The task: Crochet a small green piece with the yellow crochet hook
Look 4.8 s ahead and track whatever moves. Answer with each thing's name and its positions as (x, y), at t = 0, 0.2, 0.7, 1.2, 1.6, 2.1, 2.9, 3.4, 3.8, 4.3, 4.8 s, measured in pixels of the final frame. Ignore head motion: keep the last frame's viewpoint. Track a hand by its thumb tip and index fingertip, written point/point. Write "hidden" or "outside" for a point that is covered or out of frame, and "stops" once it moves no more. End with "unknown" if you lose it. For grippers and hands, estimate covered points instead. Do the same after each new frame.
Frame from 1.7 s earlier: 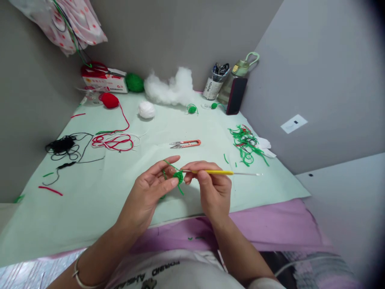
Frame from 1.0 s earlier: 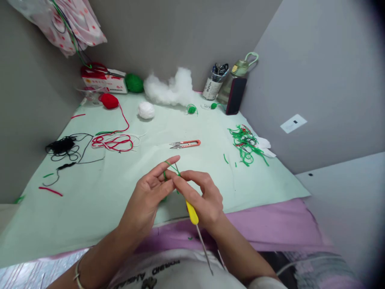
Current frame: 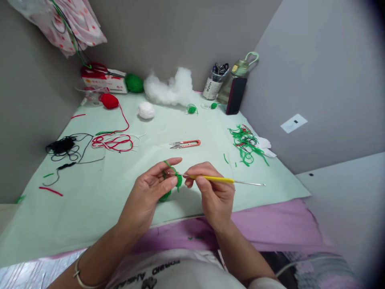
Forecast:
yellow crochet hook: (217, 180) (212, 189) (203, 197) (216, 179) (216, 168) (222, 206) (225, 179) (209, 194) (229, 176) (225, 175) (226, 187)
left hand: (180, 175)/(181, 162) (180, 173)/(179, 157) (185, 176)/(180, 157) (184, 179)/(184, 165) (179, 178)/(180, 161) (178, 176)/(180, 162) (177, 174)/(180, 161) (180, 172)/(185, 162) (181, 173)/(180, 164) (181, 174)/(175, 175) (182, 177)/(177, 177)
right hand: (196, 176)/(186, 174) (190, 179)/(181, 173) (183, 183)/(175, 175) (197, 176)/(187, 176) (207, 168)/(194, 172) (199, 196)/(188, 185) (208, 177)/(197, 175) (192, 182)/(184, 176) (210, 172)/(201, 172) (209, 173)/(199, 174) (206, 182)/(195, 180)

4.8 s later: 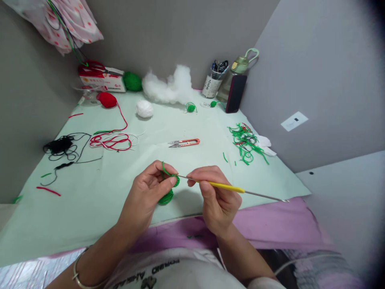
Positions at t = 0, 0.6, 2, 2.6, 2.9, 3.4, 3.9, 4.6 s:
yellow crochet hook: (223, 186) (223, 200) (223, 172) (217, 209) (218, 184) (216, 177) (223, 170) (227, 177)
left hand: (179, 176)/(174, 176) (179, 176)/(174, 175) (179, 175)/(178, 157) (182, 174)/(184, 161) (186, 176)/(182, 157) (183, 174)/(182, 159) (180, 174)/(182, 163) (182, 173)/(183, 157)
right hand: (202, 182)/(191, 179) (200, 189)/(190, 183) (209, 171)/(196, 174) (193, 187)/(182, 182) (193, 178)/(183, 175) (197, 173)/(186, 175) (209, 171)/(196, 172) (208, 173)/(196, 173)

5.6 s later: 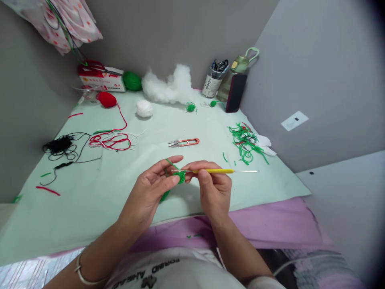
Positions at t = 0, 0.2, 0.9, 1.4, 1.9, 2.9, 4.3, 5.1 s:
yellow crochet hook: (217, 171) (218, 166) (225, 186) (206, 198) (218, 171) (220, 192) (208, 196) (219, 165)
left hand: (183, 175)/(182, 159) (181, 173)/(181, 160) (180, 170)/(182, 157) (183, 170)/(185, 160) (184, 174)/(182, 159) (187, 174)/(179, 152) (189, 173)/(184, 153) (184, 174)/(185, 162)
right hand: (200, 169)/(190, 170) (207, 167)/(194, 170) (203, 179)/(191, 174) (188, 181)/(179, 176) (203, 170)/(193, 171) (199, 181)/(189, 176) (189, 180)/(181, 174) (211, 164)/(201, 169)

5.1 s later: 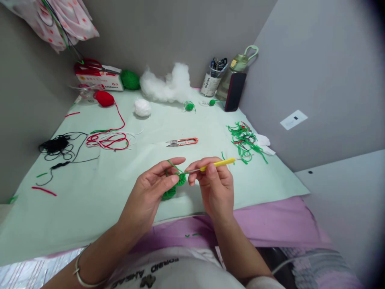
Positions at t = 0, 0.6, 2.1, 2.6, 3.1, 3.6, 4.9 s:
yellow crochet hook: (218, 164) (229, 193) (221, 173) (225, 182) (228, 171) (228, 178) (228, 174)
small green crochet piece: (181, 179) (179, 178) (183, 177) (175, 172) (176, 173) (179, 175) (182, 178)
left hand: (182, 174)/(183, 161) (180, 173)/(180, 157) (186, 174)/(185, 159) (180, 166)/(184, 155) (181, 170)/(178, 163) (183, 171)/(177, 170) (186, 174)/(177, 175)
right hand: (210, 163)/(199, 168) (204, 186)/(192, 181) (203, 169)/(192, 166) (204, 174)/(195, 169) (211, 168)/(203, 169) (207, 173)/(197, 173) (211, 172)/(200, 173)

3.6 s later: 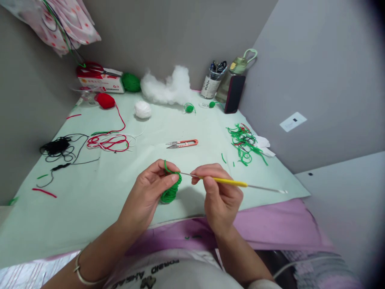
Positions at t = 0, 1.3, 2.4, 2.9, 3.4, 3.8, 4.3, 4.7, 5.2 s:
yellow crochet hook: (226, 181) (226, 178) (221, 168) (223, 202) (226, 175) (201, 204) (219, 171) (227, 177) (212, 216)
left hand: (182, 174)/(176, 173) (185, 177)/(176, 178) (182, 176)/(178, 154) (179, 175)/(174, 154) (183, 173)/(182, 155) (187, 174)/(184, 155) (188, 175)/(185, 158) (181, 174)/(183, 162) (181, 178)/(182, 165)
right hand: (205, 176)/(195, 176) (210, 175)/(199, 176) (212, 167)/(199, 171) (200, 190)/(188, 183) (208, 173)/(198, 174) (188, 183)/(179, 176) (202, 168)/(192, 169) (208, 174)/(196, 174) (187, 195)/(179, 184)

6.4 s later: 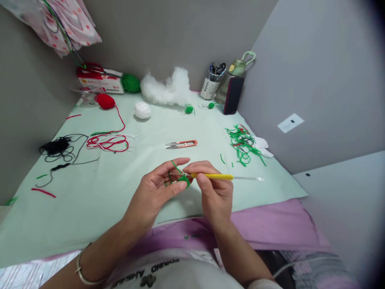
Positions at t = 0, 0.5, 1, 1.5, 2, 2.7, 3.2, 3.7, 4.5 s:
yellow crochet hook: (215, 177) (219, 173) (219, 164) (194, 118) (172, 138) (159, 145) stops
small green crochet piece: (185, 181) (179, 174) (184, 174) (168, 120) (156, 130) (160, 130) (159, 132) (157, 129) (156, 129)
small loose green yarn ball: (169, 194) (169, 194) (169, 194) (170, 163) (167, 168) stops
left hand: (190, 180)/(187, 161) (182, 170)/(179, 151) (188, 169)/(187, 161) (173, 107)/(166, 119) (160, 119)/(157, 128) (163, 127)/(162, 132) (163, 131)/(162, 135) (166, 133)/(160, 136) (161, 130)/(158, 131)
right hand: (198, 173)/(189, 173) (201, 170)/(190, 170) (201, 161)/(194, 164) (175, 129)/(171, 139) (163, 127)/(167, 139) (164, 119)/(170, 129) (162, 120)/(170, 131) (163, 120)/(167, 130) (164, 121)/(164, 128)

